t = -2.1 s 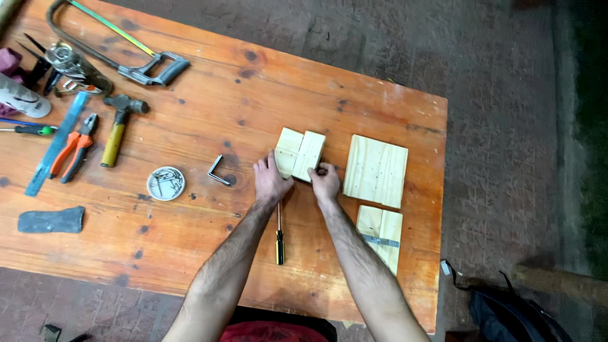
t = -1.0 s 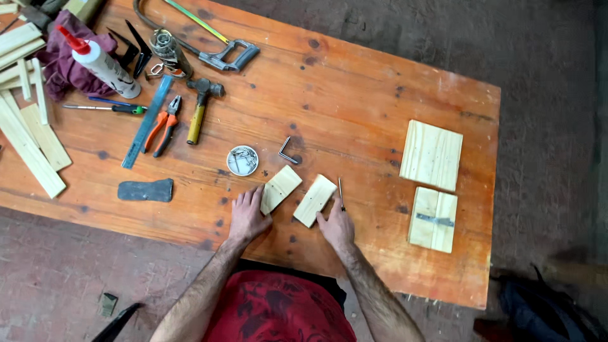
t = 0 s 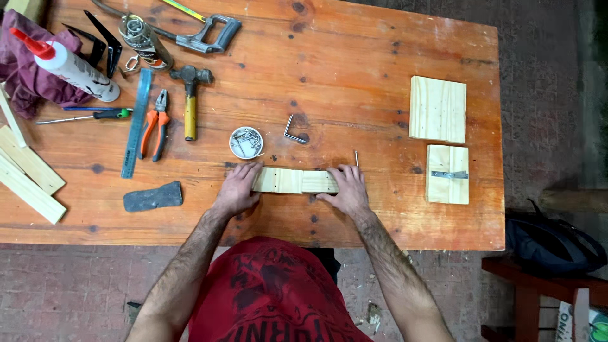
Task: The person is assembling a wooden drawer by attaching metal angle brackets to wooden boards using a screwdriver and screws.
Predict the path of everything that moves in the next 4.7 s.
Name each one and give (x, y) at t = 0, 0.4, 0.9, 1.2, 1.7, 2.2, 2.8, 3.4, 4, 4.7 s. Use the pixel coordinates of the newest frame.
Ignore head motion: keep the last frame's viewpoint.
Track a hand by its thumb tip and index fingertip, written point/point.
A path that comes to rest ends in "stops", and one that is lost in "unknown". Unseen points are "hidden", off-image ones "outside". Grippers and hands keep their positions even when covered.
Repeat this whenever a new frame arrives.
metal angle bracket: (290, 132) (290, 132) (290, 132) (290, 132) (290, 135) (289, 170) (266, 176) (274, 181) stops
metal angle bracket: (293, 131) (293, 131) (293, 131) (293, 131) (293, 134) (292, 165) (332, 181) (338, 187) (337, 186) (330, 184)
left hand: (258, 196)/(263, 164) (254, 193)/(253, 163) (236, 156)/(239, 147) (246, 148)/(246, 139) (275, 158)/(273, 146) (286, 173)/(287, 161) (267, 171)/(268, 163) (275, 172)/(277, 164) stops
right hand: (319, 199)/(327, 170) (321, 197)/(331, 165) (297, 158)/(296, 154) (280, 165)/(280, 158) (296, 150)/(298, 148) (286, 186)/(287, 185) (327, 195)/(329, 199) (335, 197)/(337, 190) (333, 192)/(331, 184) (328, 188)/(333, 178)

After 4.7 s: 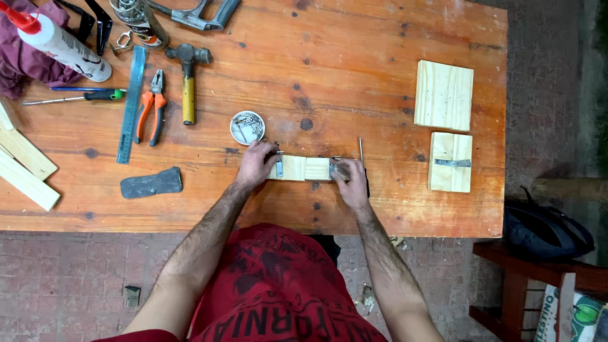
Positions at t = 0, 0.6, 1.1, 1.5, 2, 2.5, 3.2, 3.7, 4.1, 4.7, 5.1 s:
small wooden board: (329, 169) (330, 169) (338, 145) (339, 137) stops
metal angle bracket: (279, 166) (275, 174) (270, 176) (279, 170) (281, 165) stops
metal angle bracket: (333, 169) (332, 167) (344, 142) (352, 137) stops
yellow and black screwdriver: (363, 161) (363, 161) (363, 161) (363, 161) (363, 161) (363, 161) (363, 161) (366, 164) (379, 176) (373, 187) (317, 165)
left hand: (279, 157)/(278, 151) (274, 165)/(274, 160) (272, 166)/(271, 162) (277, 161)/(278, 158) (251, 157)/(256, 147) (247, 137)/(248, 133) (243, 139)/(243, 132) (272, 164)/(274, 157) (277, 164)/(279, 160) (283, 162)/(283, 159) (283, 160)/(280, 158)
right hand: (331, 173)/(337, 163) (314, 189)/(307, 187) (316, 163)/(311, 161) (309, 159)/(305, 156) (282, 135)/(281, 127) (253, 133)/(252, 128) (300, 130)/(297, 127) (354, 180)/(368, 178) (369, 188)/(375, 185) (370, 195)/(373, 186) (321, 165)/(322, 158)

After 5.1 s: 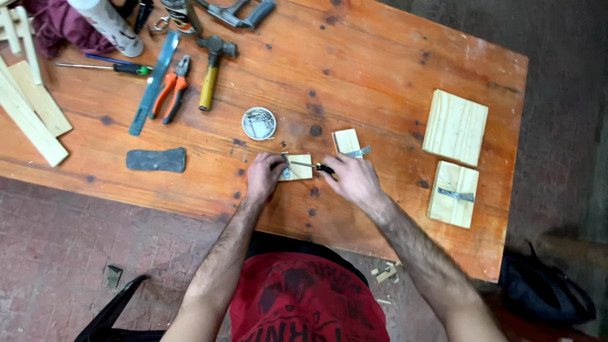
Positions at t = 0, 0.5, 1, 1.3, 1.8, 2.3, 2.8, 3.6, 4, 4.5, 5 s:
yellow and black screwdriver: (317, 167) (307, 163) (297, 161) (295, 161) (292, 160) (288, 159) (282, 157) hidden hidden (286, 157) (291, 159)
right hand: (322, 173)/(325, 166) (312, 168)/(315, 162) (312, 164)/(309, 163) (297, 160)/(300, 165) (303, 161)/(301, 161) (299, 161)/(301, 159) (299, 163)/(299, 159) (291, 154)/(295, 159) (302, 159)/(300, 162) (303, 158)/(294, 152) (300, 160)/(304, 155)

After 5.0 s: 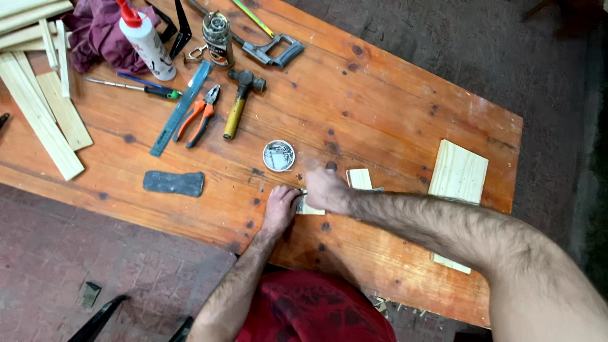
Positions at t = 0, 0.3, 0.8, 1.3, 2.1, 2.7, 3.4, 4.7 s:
right hand: (316, 194)/(319, 189) (320, 185)/(323, 193) (311, 198)/(320, 202) (300, 198)/(310, 202) (305, 193)/(314, 197) (309, 191)/(313, 188) (311, 191)/(315, 191) (314, 188)/(318, 190)

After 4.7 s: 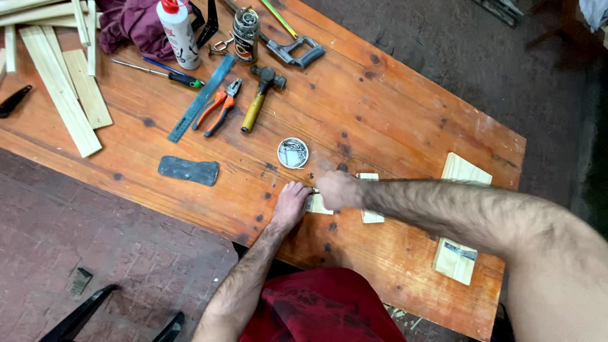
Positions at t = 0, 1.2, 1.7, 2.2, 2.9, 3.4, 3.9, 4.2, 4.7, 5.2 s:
small wooden board: (317, 203) (318, 201) (316, 201) (297, 192) (297, 192) (322, 200) stops
metal angle bracket: (310, 200) (311, 201) (308, 198) (309, 193) (310, 186) (313, 196) stops
yellow and black screwdriver: (316, 191) (339, 168) (338, 162) stops
green and black screwdriver: (170, 75) (170, 75) (170, 75) (162, 80) (348, 183) (357, 197) (355, 195) (354, 193) stops
left hand: (311, 196)/(312, 193) (312, 197)/(312, 194) (310, 199)/(308, 195) (241, 180)/(242, 180) (293, 194)/(293, 189) (315, 196)/(312, 190) stops
right hand: (326, 190)/(329, 192) (322, 159)/(327, 154) (234, 136)/(233, 122) (181, 86)/(174, 82) (353, 191)/(347, 178) (366, 203)/(359, 200) (362, 201)/(354, 196) (360, 198)/(351, 193) stops

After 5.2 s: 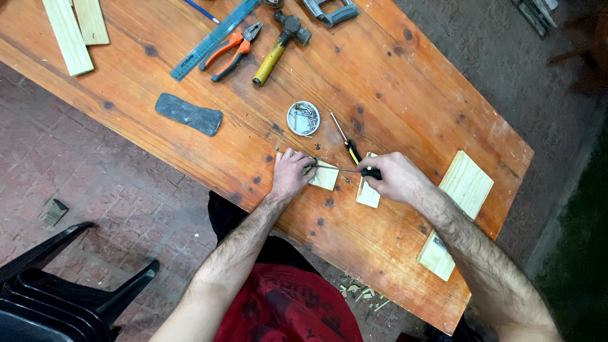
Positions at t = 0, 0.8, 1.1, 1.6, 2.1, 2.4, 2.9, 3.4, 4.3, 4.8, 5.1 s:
green and black screwdriver: (362, 171) (361, 171) (346, 171) (336, 164) (339, 165) (338, 165) (343, 166) (339, 165) (336, 164) (346, 167) (338, 164)
right hand: (366, 179)/(358, 172) (365, 177)/(357, 169) (360, 180)/(350, 180) (347, 172)/(348, 177) (350, 176)/(344, 173) (356, 177)/(360, 183) (345, 168)/(342, 169) (357, 181)/(359, 184) (351, 178)/(354, 183) (344, 176)/(340, 171) (354, 182)/(355, 180)

